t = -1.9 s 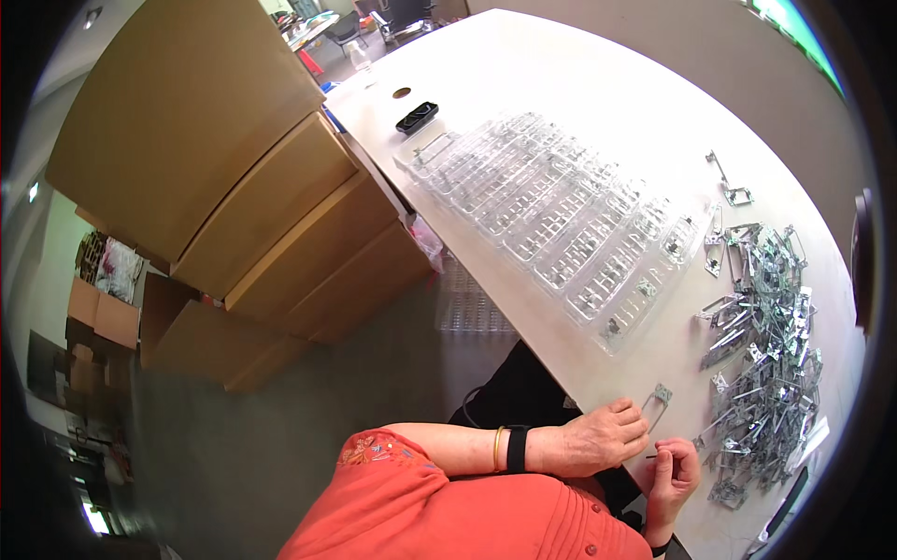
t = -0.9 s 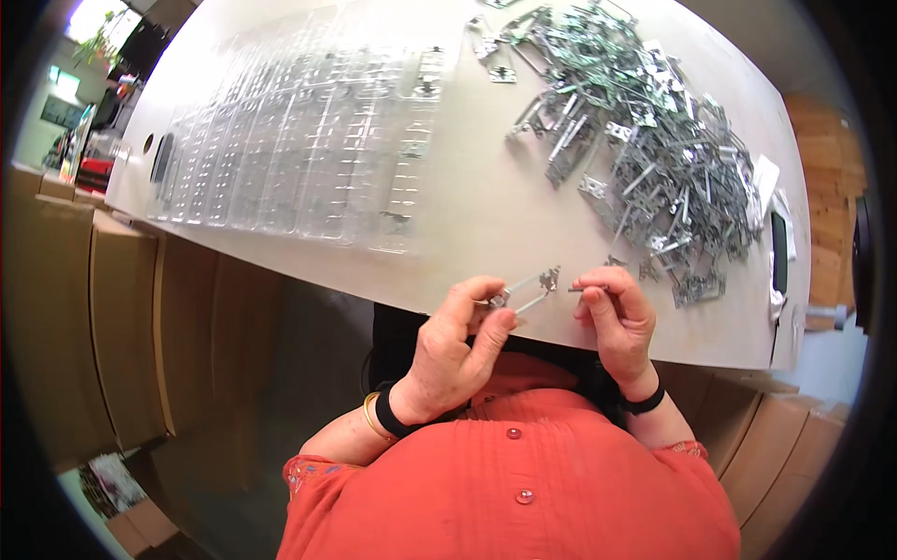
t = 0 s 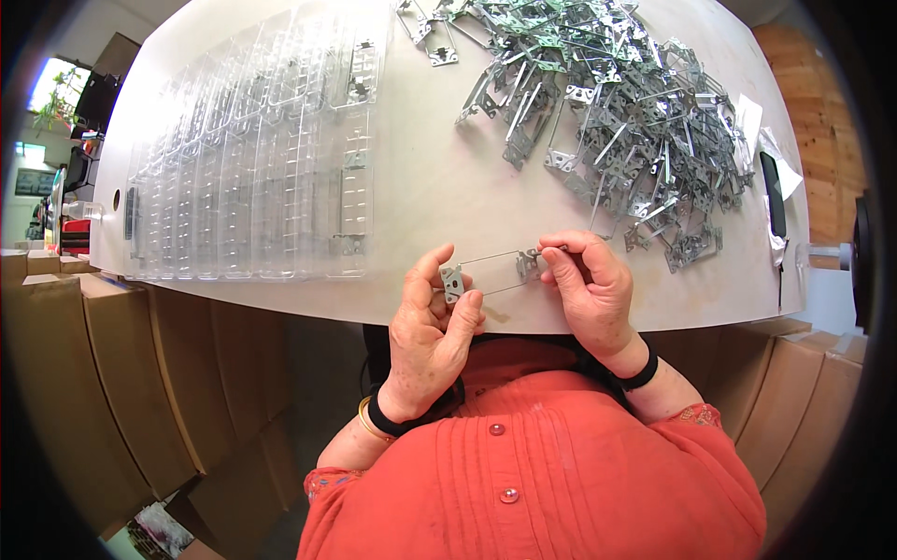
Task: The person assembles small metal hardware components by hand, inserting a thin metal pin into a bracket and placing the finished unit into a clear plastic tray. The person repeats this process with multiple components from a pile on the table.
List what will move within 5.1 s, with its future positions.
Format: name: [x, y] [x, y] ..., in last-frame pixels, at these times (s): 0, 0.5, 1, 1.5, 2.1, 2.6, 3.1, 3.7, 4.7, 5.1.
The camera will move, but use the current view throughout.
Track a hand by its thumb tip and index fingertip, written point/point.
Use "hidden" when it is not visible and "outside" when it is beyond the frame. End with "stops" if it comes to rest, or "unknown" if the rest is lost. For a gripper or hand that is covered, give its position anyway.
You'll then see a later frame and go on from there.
rectangular metal bracket: [491, 274] [491, 275] [495, 274] [496, 272] [486, 267] [483, 265] [484, 265] [484, 265] [492, 272] [509, 264]
thin metal pin: [547, 252] [547, 248] [548, 249] [547, 246] [555, 247] [543, 258] [541, 257] [542, 255] [548, 254] [532, 276]
right hand: [547, 253]/[545, 244] [548, 253]/[546, 241] [548, 253]/[547, 243] [549, 251]/[548, 241] [558, 247]/[556, 237] [549, 254]/[548, 246] [545, 255]/[546, 249] [544, 257]/[544, 248] [552, 253]/[553, 248] [538, 271]/[540, 268]

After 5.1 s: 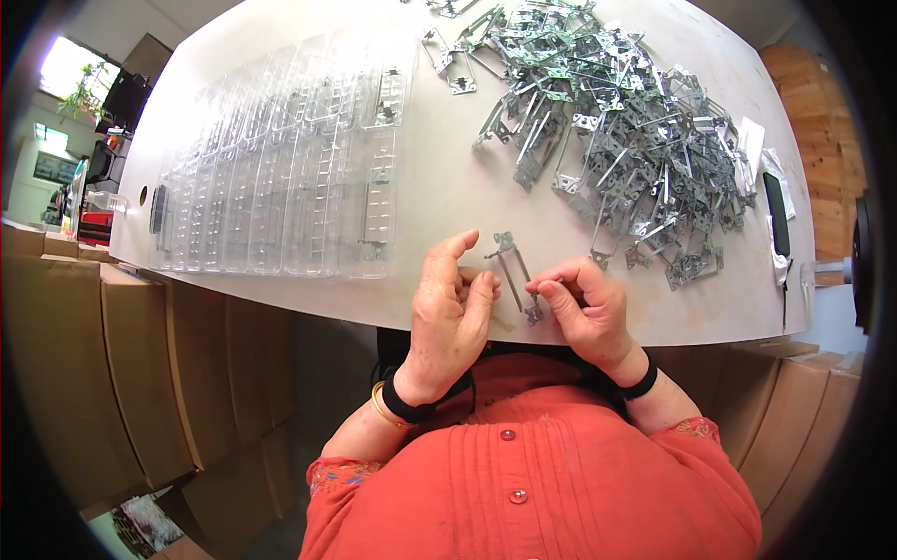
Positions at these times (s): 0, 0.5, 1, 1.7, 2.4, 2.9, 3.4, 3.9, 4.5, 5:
rectangular metal bracket: [517, 277] [517, 275] [528, 267] [522, 268] [511, 289] [515, 293] [517, 294] [516, 295] [526, 302] [525, 303]
thin metal pin: [538, 290] [556, 269] [551, 265] [556, 265] stops
left hand: [487, 275]/[474, 238] [507, 285]/[503, 250] [524, 293]/[515, 261] [532, 304]/[512, 263] [507, 317]/[496, 270] [509, 321]/[500, 276] [510, 321]/[501, 277] [510, 322]/[502, 278] [512, 329]/[512, 287] [513, 329]/[513, 287]
right hand: [544, 285]/[546, 282] [558, 274]/[560, 265] [554, 271]/[553, 259] [553, 273]/[562, 259] [565, 267]/[571, 256] stops

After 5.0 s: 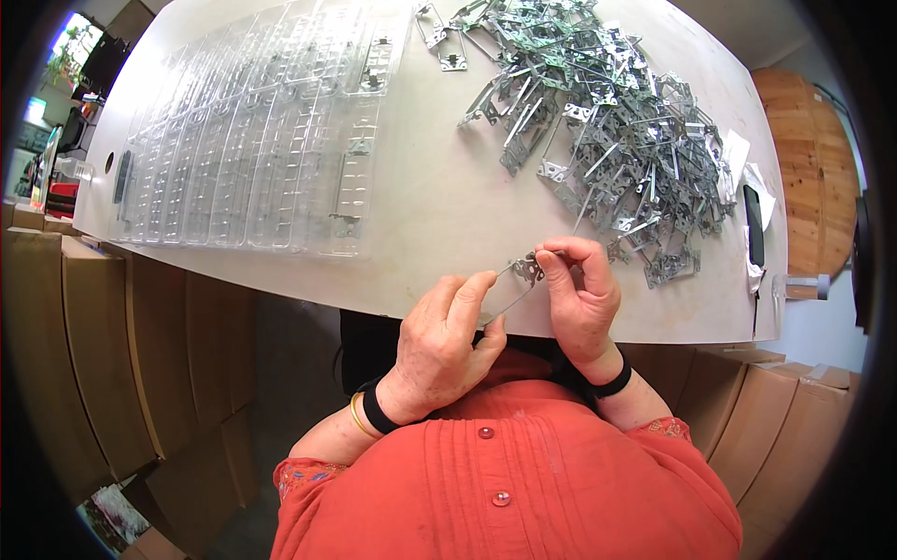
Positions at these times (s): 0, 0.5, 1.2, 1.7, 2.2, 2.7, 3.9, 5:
rectangular metal bracket: [503, 291] [502, 293] [502, 289] [503, 289] [505, 280] [501, 278] [489, 224] [500, 245]
thin metal pin: [541, 255] [540, 255] [540, 254] [544, 254] [554, 253] [567, 250] [568, 243] [566, 238]
left hand: [488, 318]/[493, 274] [487, 319]/[491, 275] [487, 317]/[491, 274] [486, 316]/[490, 272] [488, 304]/[493, 265] [497, 299]/[507, 247] [456, 272]/[458, 227] [476, 257]/[471, 245]
right hand: [542, 257]/[547, 247] [539, 258]/[544, 247] [540, 256]/[545, 248] [548, 255]/[553, 247] [555, 256]/[556, 246] [570, 252]/[573, 243] [575, 244]/[575, 235] [575, 236]/[571, 233]

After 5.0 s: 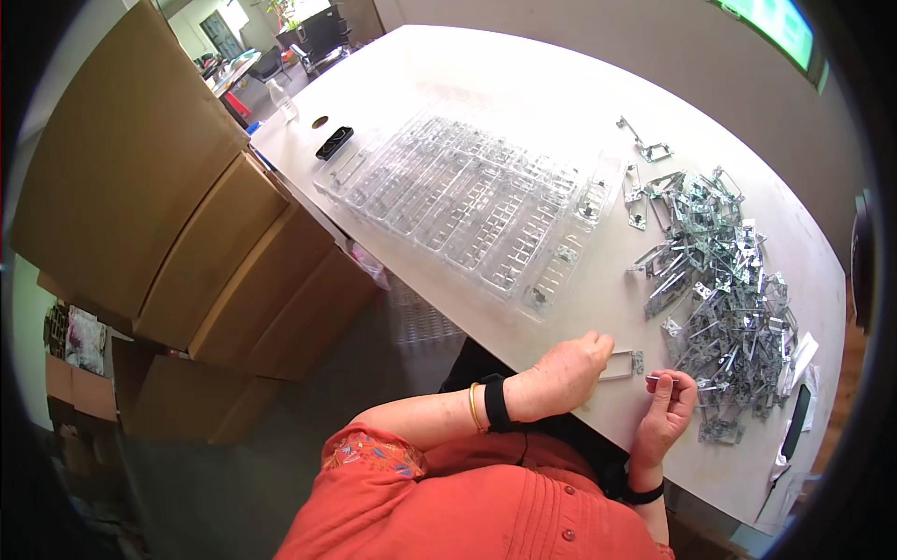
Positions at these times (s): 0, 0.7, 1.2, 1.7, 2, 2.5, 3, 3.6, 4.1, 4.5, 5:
rectangular metal bracket: [614, 365] [614, 370] [578, 245] [368, 109] [392, 109] [407, 114] stops
thin metal pin: [659, 378] [658, 375] [652, 372] [631, 373] hidden hidden hidden hidden hidden hidden hidden
left hand: [594, 367]/[595, 356] [596, 374]/[597, 371] [541, 272]/[542, 267] [362, 118]/[364, 119] [381, 119]/[384, 120] [395, 120]/[399, 121] [395, 119]/[398, 118] [396, 123]/[399, 121] [399, 123]/[402, 123] [398, 121]/[400, 121] [401, 127]/[403, 128]
right hand: [666, 378]/[664, 376] [664, 373]/[663, 372] [660, 368]/[658, 370] [641, 368]/[643, 370] [638, 373]/[639, 375] [639, 371]/[640, 372] stops

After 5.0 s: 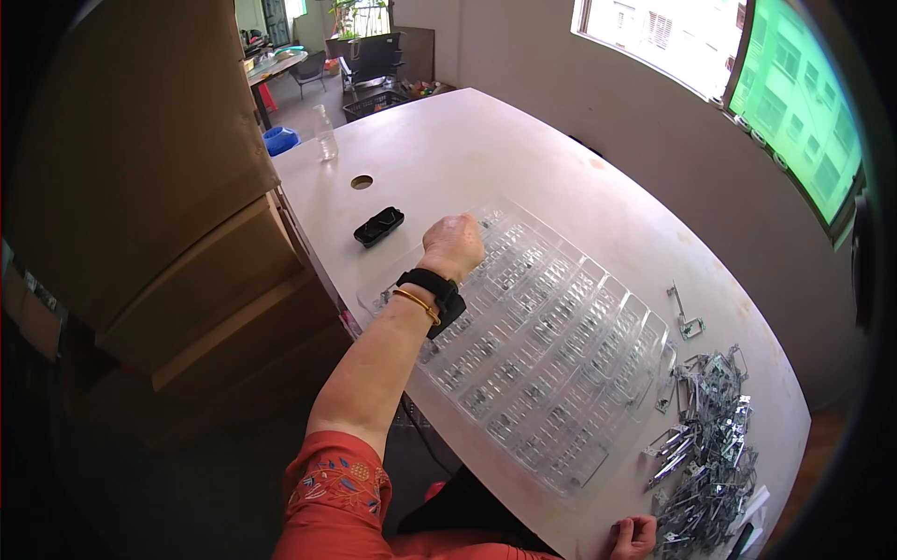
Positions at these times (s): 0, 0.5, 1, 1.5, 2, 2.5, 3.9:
left hand: [465, 240]/[464, 238] [466, 242]/[465, 238] [466, 236]/[465, 233] [421, 246]/[429, 227] unknown
right hand: [626, 519]/[625, 521] [626, 518]/[625, 521] [626, 519]/[624, 521] [627, 516]/[626, 517] [626, 532]/[624, 533] [628, 537]/[626, 542] [632, 535]/[632, 537]

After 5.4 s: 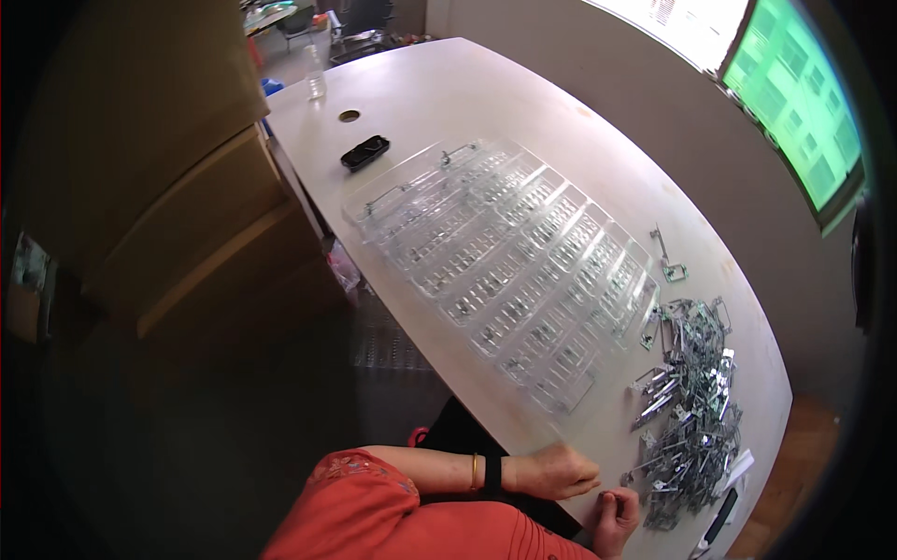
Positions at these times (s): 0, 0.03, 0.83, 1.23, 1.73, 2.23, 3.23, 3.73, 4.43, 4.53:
rectangular metal bracket: hidden hidden [666, 451] [664, 451] [655, 446] [643, 457] [594, 462] stops
left hand: [598, 487]/[579, 480] [599, 488]/[579, 482] [603, 480]/[596, 477] [651, 476]/[652, 466] [655, 464]/[650, 456] [650, 463]/[651, 462] outside outside [606, 486]/[605, 475] [600, 485]/[598, 473]
right hand: [608, 499]/[609, 499] [609, 500]/[610, 502] [607, 518]/[614, 517] [606, 520]/[614, 517] [606, 522]/[612, 520] [608, 521]/[616, 519] [612, 515]/[619, 513] stops

